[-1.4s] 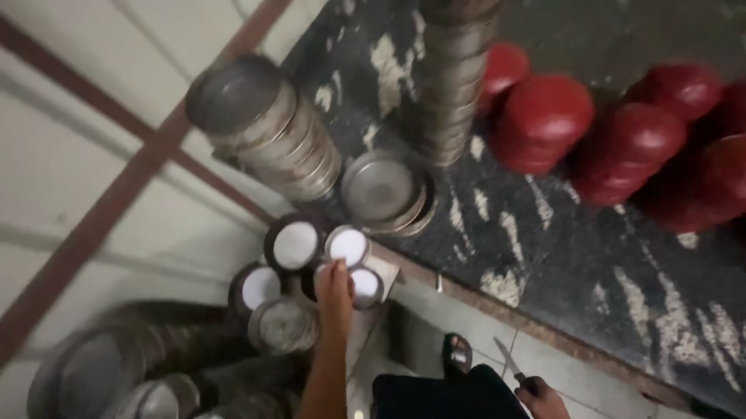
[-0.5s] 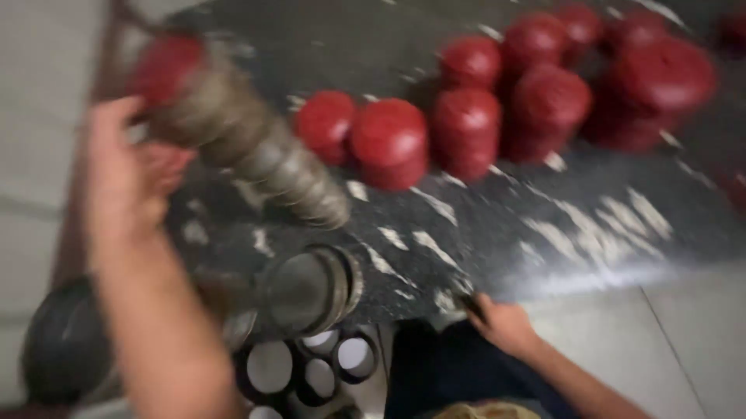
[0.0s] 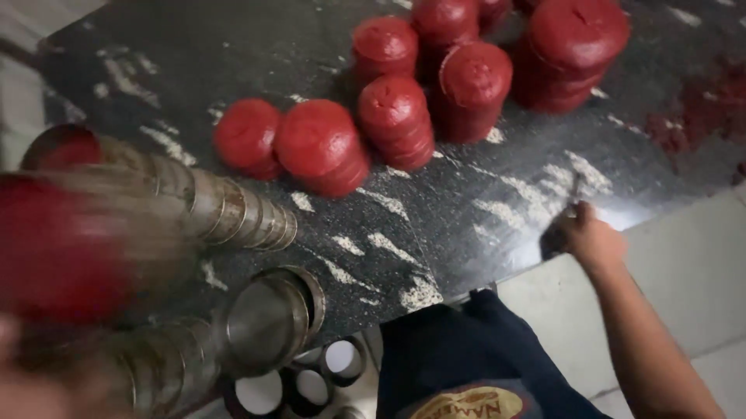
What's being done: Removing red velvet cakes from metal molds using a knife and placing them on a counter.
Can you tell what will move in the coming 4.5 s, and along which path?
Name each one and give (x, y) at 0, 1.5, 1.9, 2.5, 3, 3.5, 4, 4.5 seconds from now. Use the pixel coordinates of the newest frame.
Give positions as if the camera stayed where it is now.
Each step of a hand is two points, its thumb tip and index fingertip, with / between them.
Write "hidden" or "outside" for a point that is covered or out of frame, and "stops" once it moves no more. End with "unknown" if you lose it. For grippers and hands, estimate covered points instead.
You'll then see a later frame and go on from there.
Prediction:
black-handled knife: (574, 200) (452, 220) (448, 223) (443, 225) (431, 235) (430, 249) (428, 242) (444, 252)
small round metal mold: (99, 242) (413, 221) (423, 241) (420, 241) (410, 241) (404, 255) (399, 261) (399, 264)
left hand: (36, 320)/(38, 280) (428, 228)/(406, 205) (438, 263)/(420, 233) (433, 260)/(413, 223) (428, 246)/(394, 223) (429, 259)/(392, 236) (426, 270)/(389, 252) (420, 280)/(380, 254)
right hand: (565, 222)/(578, 206) (474, 233)/(464, 216) (457, 231)/(451, 216) (451, 231)/(446, 216) (443, 244)/(433, 227) (440, 254)/(434, 240) (436, 248)/(430, 235) (457, 250)/(465, 252)

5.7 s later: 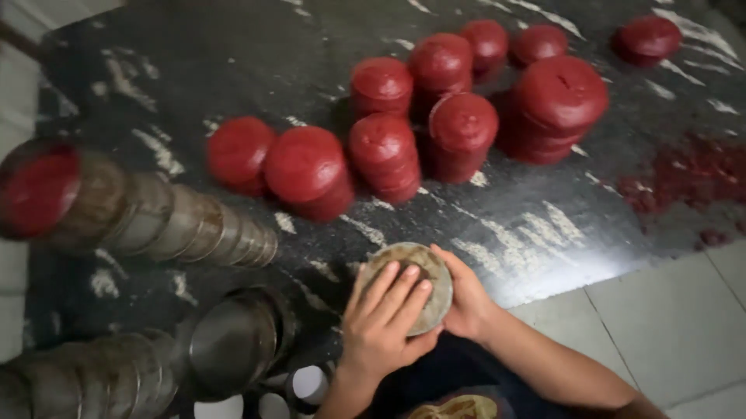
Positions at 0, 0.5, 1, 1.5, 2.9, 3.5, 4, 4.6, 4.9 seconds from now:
black-handled knife: hidden hidden (395, 280) (397, 276) (434, 296) (532, 272) (463, 261) (436, 265) (427, 273)
small round metal mold: (408, 286) (406, 268) (311, 290) stops
small red velvet cake: hidden (440, 277) (539, 182) (546, 191) stops
small round metal mold: (61, 192) (61, 192) (61, 192) (61, 192) (305, 225) (400, 249) (414, 243) (403, 280) (395, 269)
small red velvet cake: (38, 192) (38, 192) (38, 192) hidden (309, 226) (410, 252) hidden hidden hidden
left hand: (439, 324)/(427, 286) (409, 304)/(389, 265) (288, 298)/(306, 286) (211, 288)/(186, 287) (271, 224)/(252, 186) (405, 246)/(386, 218) (431, 253)/(415, 222) (410, 305)/(400, 267) (413, 273)/(389, 238)
right hand: (435, 248)/(402, 257) (466, 241)/(418, 246) (528, 181)/(562, 164) (412, 300)/(417, 260) (454, 323)/(447, 295) (527, 284)/(535, 272) (472, 281)/(474, 260) (438, 272)/(437, 263) (431, 283)/(432, 264)

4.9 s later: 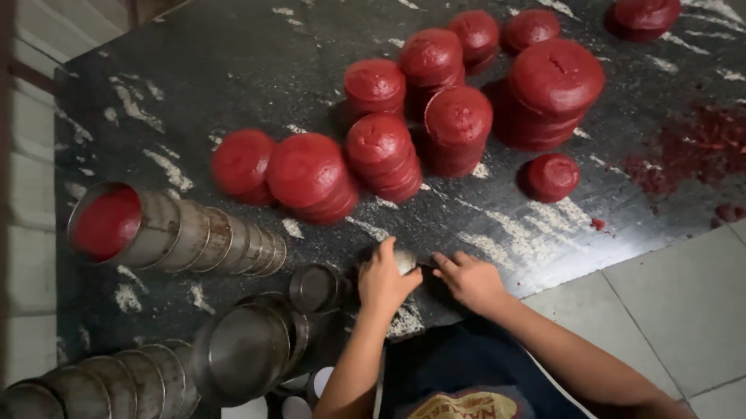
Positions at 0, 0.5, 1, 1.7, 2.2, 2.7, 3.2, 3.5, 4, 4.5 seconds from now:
black-handled knife: (429, 265) (428, 269) (427, 272) (447, 274) (461, 267) stops
small round metal mold: (400, 263) (397, 284) (397, 287) (390, 285) (369, 266) (401, 293) (380, 303) (295, 302) (293, 287) (304, 276)
small red velvet cake: hidden hidden hidden hidden (386, 267) (385, 277) (385, 287) (385, 294) (396, 289) (478, 210)
left hand: (418, 267)/(391, 233) (415, 299)/(390, 273) (414, 311)/(394, 281) (406, 310)/(370, 278) (354, 269)/(360, 255) (431, 327)/(424, 292) (411, 339)/(397, 303) (292, 321)/(287, 291) (279, 296)/(280, 287) (286, 280)/(258, 286)
right hand: (437, 275)/(436, 256) (436, 274)/(437, 269) (438, 273)/(439, 269) (446, 273)/(458, 276) (437, 242)/(426, 241) (439, 258)/(416, 260) (429, 262)/(404, 266) (428, 259)/(398, 262) (415, 290)/(423, 251) (470, 231)/(489, 192)

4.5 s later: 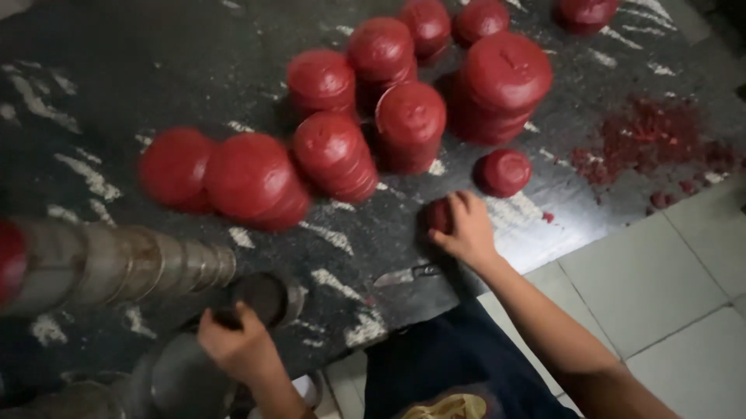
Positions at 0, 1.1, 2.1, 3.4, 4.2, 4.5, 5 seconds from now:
small red velvet cake: (504, 172) (543, 181) (559, 187) (559, 189) (556, 191) (549, 190) (493, 173)
small red velvet cake: (441, 216) (493, 194) (493, 194) (493, 194) (493, 194) (493, 194) (486, 211)
left hand: (242, 303)/(211, 312) (579, 195)/(554, 158) (590, 199)/(557, 163) (581, 203)/(561, 176) (575, 202)/(556, 178) (570, 204)/(543, 174) (496, 240)/(480, 190)
right hand: (433, 234)/(450, 194) (593, 156)/(560, 143) (599, 162)/(579, 150) (597, 165)/(570, 157) (589, 169)/(566, 159) (580, 168)/(564, 155) (495, 187)/(515, 140)

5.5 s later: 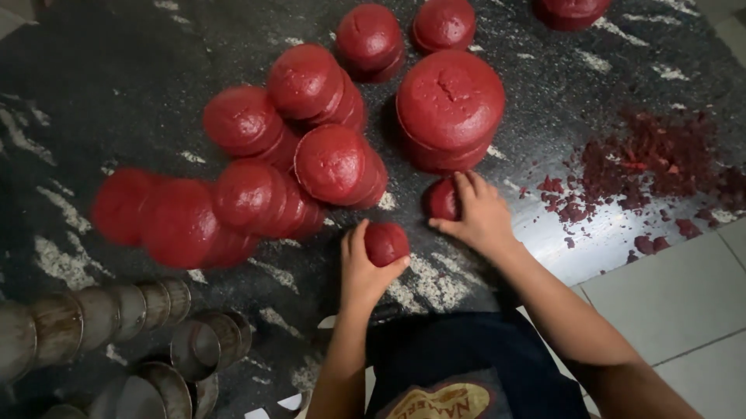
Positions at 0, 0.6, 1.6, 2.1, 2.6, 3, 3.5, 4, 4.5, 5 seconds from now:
black-handled knife: (329, 322) (329, 322) (329, 322) (329, 322) (329, 322) (329, 322) outside outside (299, 373) (300, 335)
small red velvet cake: (386, 243) (385, 237) (457, 194) (450, 186) stops
left hand: (406, 260)/(364, 218) (406, 252)/(362, 212) (427, 204)/(420, 183) (429, 191)/(422, 171) (418, 199)/(409, 174) (249, 328)/(250, 309) outside outside outside outside
right hand: (433, 225)/(461, 172) (421, 294)/(417, 252) (490, 205)/(494, 173) (479, 193)/(482, 165) (498, 194)/(506, 163) (414, 279)/(410, 266) (368, 335)/(355, 303) (345, 363)/(343, 346) (408, 305)/(415, 278) (393, 283)/(404, 260)

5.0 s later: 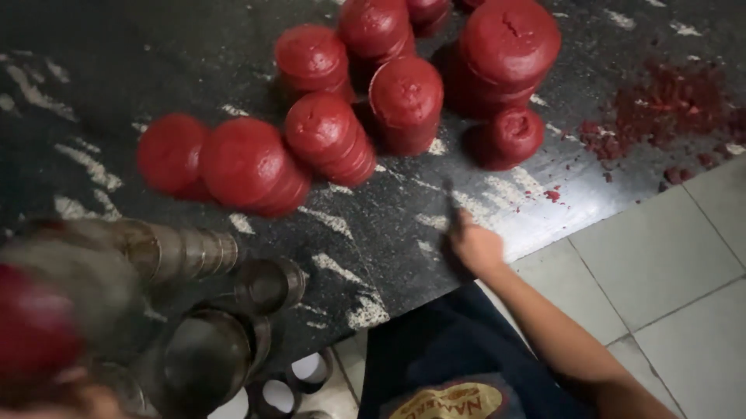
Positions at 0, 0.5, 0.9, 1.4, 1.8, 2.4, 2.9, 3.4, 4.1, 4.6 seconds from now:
black-handled knife: (452, 207) (533, 243) (571, 186) (498, 233) (465, 220) (443, 223) (421, 242) (419, 254) (420, 245) (424, 230)
small round metal mold: (58, 305) (353, 254) (383, 246) (400, 220) (403, 211) (411, 235) (393, 246) (390, 274) (390, 263) (394, 249)
small red velvet cake: (29, 324) (353, 254) (388, 246) (412, 220) hidden hidden hidden hidden hidden hidden
left hand: (15, 395)/(6, 377) (324, 262)/(302, 243) (372, 249)/(340, 231) (410, 215)/(392, 197) (416, 210)/(399, 190) (426, 249)/(408, 216) (411, 248)/(380, 216) (406, 297)/(392, 268) (407, 286)/(382, 261) (410, 276)/(386, 245)
right hand: (454, 230)/(462, 210) (534, 260)/(527, 238) (555, 210)/(574, 193) (500, 246)/(502, 229) (485, 245)/(474, 217) (451, 231)/(448, 213) (432, 252)/(428, 232) (428, 260)/(425, 246) (431, 252)/(426, 239) (434, 236)/(432, 221)

